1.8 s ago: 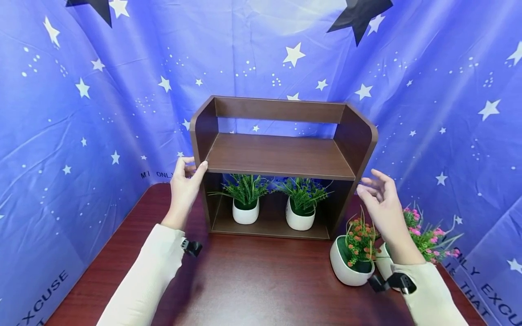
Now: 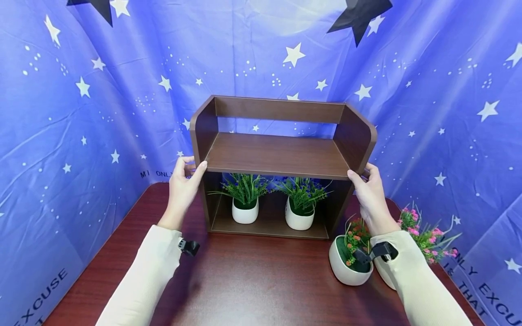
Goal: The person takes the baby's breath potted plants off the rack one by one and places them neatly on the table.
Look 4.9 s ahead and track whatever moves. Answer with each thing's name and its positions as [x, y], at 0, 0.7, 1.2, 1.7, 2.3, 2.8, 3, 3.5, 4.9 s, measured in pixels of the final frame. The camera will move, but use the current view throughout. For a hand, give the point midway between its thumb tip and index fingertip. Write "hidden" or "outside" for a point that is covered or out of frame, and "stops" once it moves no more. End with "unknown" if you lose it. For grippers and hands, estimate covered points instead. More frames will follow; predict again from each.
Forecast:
left hand: [203, 162] [207, 171] [240, 192] [257, 208] [270, 212] [281, 210] [284, 209] [292, 208] [301, 207]

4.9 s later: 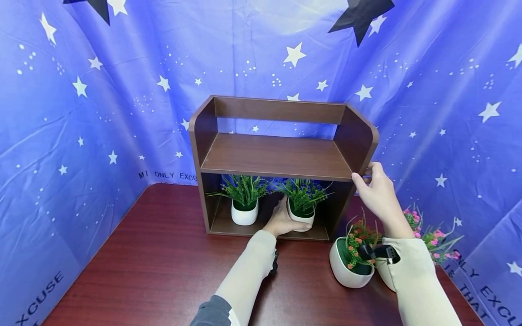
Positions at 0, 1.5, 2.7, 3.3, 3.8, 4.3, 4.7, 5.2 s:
blue-flowered plant in white pot: [301, 206] [301, 211] [296, 228] [293, 239] [294, 245] stops
left hand: [301, 208] [303, 215] [298, 236] [294, 247] [296, 254] [297, 255] [295, 255] [279, 244]

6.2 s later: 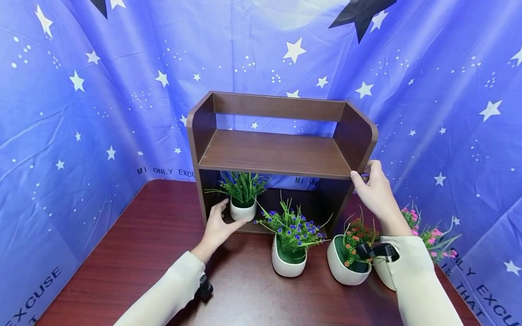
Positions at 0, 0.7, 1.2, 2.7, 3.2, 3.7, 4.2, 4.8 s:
blue-flowered plant in white pot: [243, 197] [243, 197] [243, 198] [243, 199] [241, 204] [237, 216] [233, 223] [227, 232]
left hand: [239, 210] [242, 202] [245, 200] [246, 200] [247, 206] [245, 220] [240, 226] [235, 235]

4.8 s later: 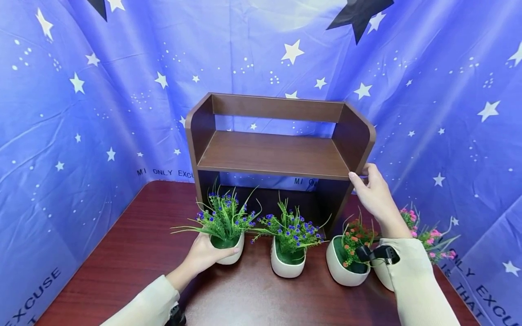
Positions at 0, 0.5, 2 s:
left hand: [234, 236] [230, 241] [215, 223]

